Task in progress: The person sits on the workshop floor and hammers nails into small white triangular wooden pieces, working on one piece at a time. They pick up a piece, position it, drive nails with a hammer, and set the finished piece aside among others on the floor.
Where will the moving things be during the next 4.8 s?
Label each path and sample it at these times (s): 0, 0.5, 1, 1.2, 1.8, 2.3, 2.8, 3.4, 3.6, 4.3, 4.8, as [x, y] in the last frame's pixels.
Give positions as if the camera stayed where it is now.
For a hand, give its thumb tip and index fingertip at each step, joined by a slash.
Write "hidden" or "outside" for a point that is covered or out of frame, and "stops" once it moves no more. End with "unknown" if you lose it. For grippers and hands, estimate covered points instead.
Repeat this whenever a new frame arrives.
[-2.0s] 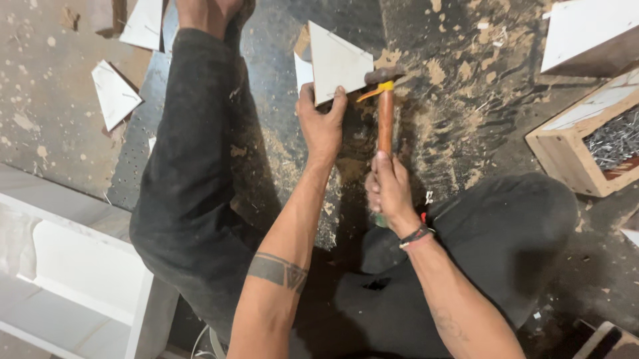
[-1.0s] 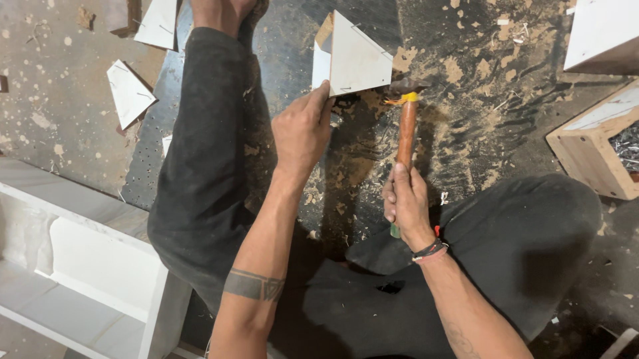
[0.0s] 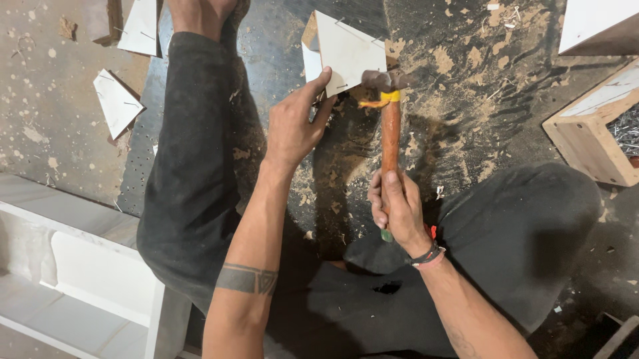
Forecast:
hammer with wooden handle: [390, 148] [381, 147] [394, 156] [395, 151] [380, 153] [427, 178] [381, 138] [376, 136] [406, 138] [436, 120] [431, 113]
white trapezoid wooden box piece: [343, 54] [344, 53] [344, 54] [343, 51] [342, 50] [342, 53] [341, 48] [342, 47] [343, 47] [347, 114] [354, 116]
left hand: [333, 100]/[329, 68] [334, 103]/[329, 71] [333, 98]/[327, 66] [331, 99]/[326, 66] [331, 97]/[326, 64] [333, 97]/[328, 64] [332, 95]/[327, 62] [331, 90]/[314, 46] [331, 88]/[306, 41] [287, 81]/[296, 54] [362, 156]/[375, 110]
right hand: [392, 170]/[375, 183] [393, 168]/[371, 185] [405, 168]/[377, 192] [407, 163]/[378, 187] [392, 168]/[366, 191] [401, 191]/[389, 181] [388, 165]/[381, 180] [388, 159]/[383, 170] [398, 155]/[386, 164] [414, 137]/[427, 132] [371, 150]/[376, 132]

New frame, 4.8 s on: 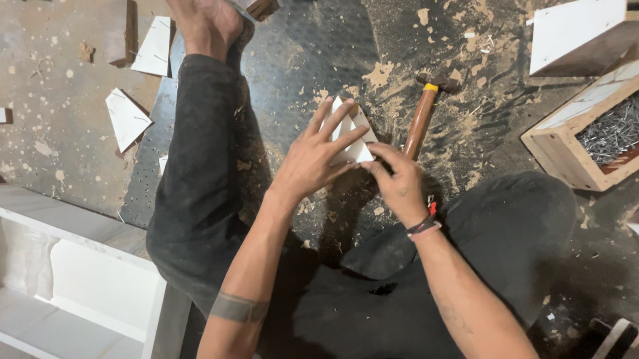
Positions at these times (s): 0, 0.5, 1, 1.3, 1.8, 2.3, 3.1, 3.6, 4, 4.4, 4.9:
hammer with wooden handle: [417, 130] [417, 130] [422, 128] [413, 134] [399, 136] [428, 146] [415, 123] [437, 109] [439, 148] [406, 149] [362, 139]
white trapezoid wooden box piece: [347, 132] [356, 121] [355, 113] [334, 93] [337, 87] [343, 83] [351, 77] [351, 76] [339, 86] [341, 84] [347, 79]
left hand: [356, 169]/[367, 125] [368, 151]/[374, 114] [366, 145]/[368, 107] [348, 122]/[349, 82] [349, 120]/[353, 78] [358, 117]/[359, 70] [362, 110]/[365, 65] [357, 113]/[366, 61] [327, 137]/[295, 87] [324, 124]/[303, 93] [327, 123]/[307, 92]
right hand: [364, 163]/[368, 146] [380, 145]/[378, 129] [407, 148]/[434, 115] [415, 145]/[409, 113] [412, 142]/[385, 132] [424, 164]/[428, 132] [436, 147]/[418, 113] [444, 131]/[444, 97] [440, 170]/[440, 147] [415, 177]/[412, 152] [380, 162]/[371, 129]

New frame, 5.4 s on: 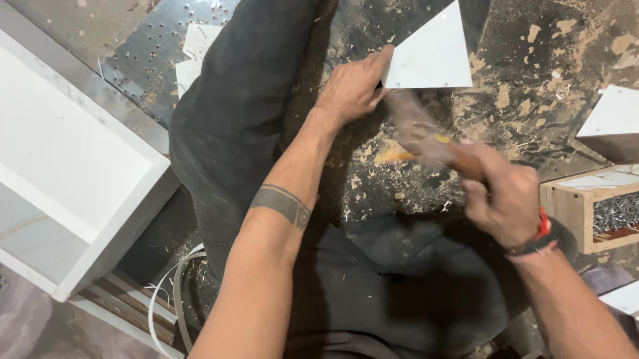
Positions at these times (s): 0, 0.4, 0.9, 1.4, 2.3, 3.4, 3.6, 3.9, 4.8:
hammer with wooden handle: [464, 160] [442, 135] [487, 169] [444, 165] [465, 115] [423, 119] [397, 116] [404, 150] [417, 145]
white trapezoid wooden box piece: [431, 55] [433, 55] [418, 78] [399, 77] [378, 73] [382, 81] [378, 80] [381, 76] [392, 60]
left hand: [382, 88]/[387, 47] [378, 90]/[388, 45] [393, 147]/[383, 124] [403, 67]/[380, 60] [384, 76]/[362, 24] [374, 67]/[359, 33] [372, 66]/[355, 33] [370, 61]/[353, 28] [386, 59]/[366, 12]
right hand: [457, 162]/[462, 131] [452, 150]/[455, 127] [477, 180]/[465, 173] [445, 176]/[433, 167] [447, 139]/[432, 130] [414, 142]/[406, 130] [398, 138]/[395, 131] [400, 158]/[392, 151] [418, 151]/[399, 146]

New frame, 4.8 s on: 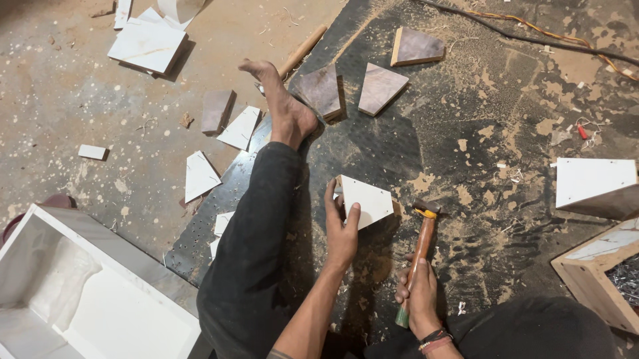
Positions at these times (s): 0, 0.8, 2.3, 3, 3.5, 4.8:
hammer with wooden handle: [420, 254] [420, 254] [421, 250] [419, 249] [416, 251] [412, 241]
left hand: [356, 204]/[332, 178] [369, 215]/[357, 195] [418, 295]/[406, 287] [358, 229]/[340, 225] [363, 228]/[360, 215] [356, 226]/[352, 214]
right hand: [422, 260]/[406, 259] [422, 260]/[404, 260] [423, 258]/[408, 259] [413, 262]/[412, 258] [408, 278]/[412, 265] [406, 266]/[411, 268]

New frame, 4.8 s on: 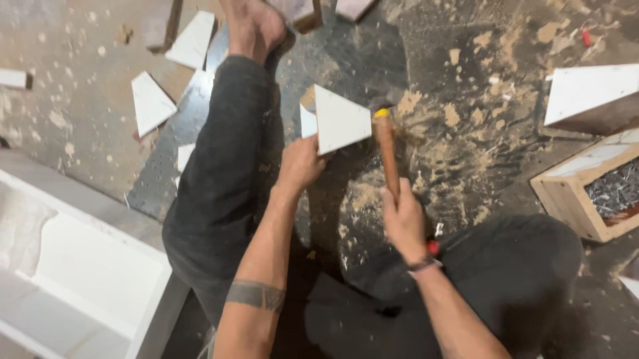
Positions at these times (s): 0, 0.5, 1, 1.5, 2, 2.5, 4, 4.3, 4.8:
hammer with wooden handle: [390, 165] [385, 158] [396, 159] [462, 202] [398, 173] [395, 170] [393, 171] [395, 180] [432, 187]
right hand: [384, 189]/[388, 191] [385, 185]/[386, 191] [387, 191]/[387, 200] [412, 216]/[407, 212] [398, 198]/[398, 200] [391, 189]/[390, 196] [387, 201]/[389, 211] [388, 217]/[384, 217] [403, 220]/[394, 223]

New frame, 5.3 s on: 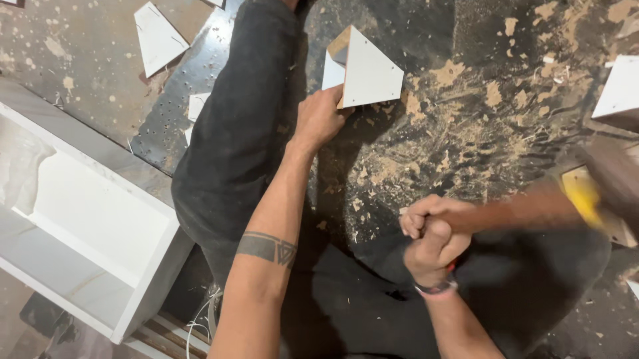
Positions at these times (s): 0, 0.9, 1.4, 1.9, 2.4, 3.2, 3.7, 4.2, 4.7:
hammer with wooden handle: [519, 209] [535, 229] [395, 161] [415, 155] [413, 153] [524, 173] [512, 151] [473, 119] [553, 146]
white trapezoid wooden box piece: [363, 68] [364, 68] [366, 75] [379, 102] [377, 100] [385, 104] [386, 103] [387, 101] [392, 106]
left hand: [348, 108]/[350, 92] [347, 108]/[350, 91] [340, 115]/[350, 98] [378, 145]/[377, 116] [389, 126]/[377, 123] [392, 130]/[382, 122] [394, 131]/[384, 124] [397, 130]/[385, 121] [402, 131]/[390, 124]
right hand: [437, 212]/[418, 220] [444, 226]/[419, 219] [389, 190]/[389, 201] [404, 183]/[403, 190] [398, 182]/[398, 182] [466, 193]/[447, 191] [463, 186]/[451, 186] [460, 165]/[446, 164] [496, 177]/[469, 182]

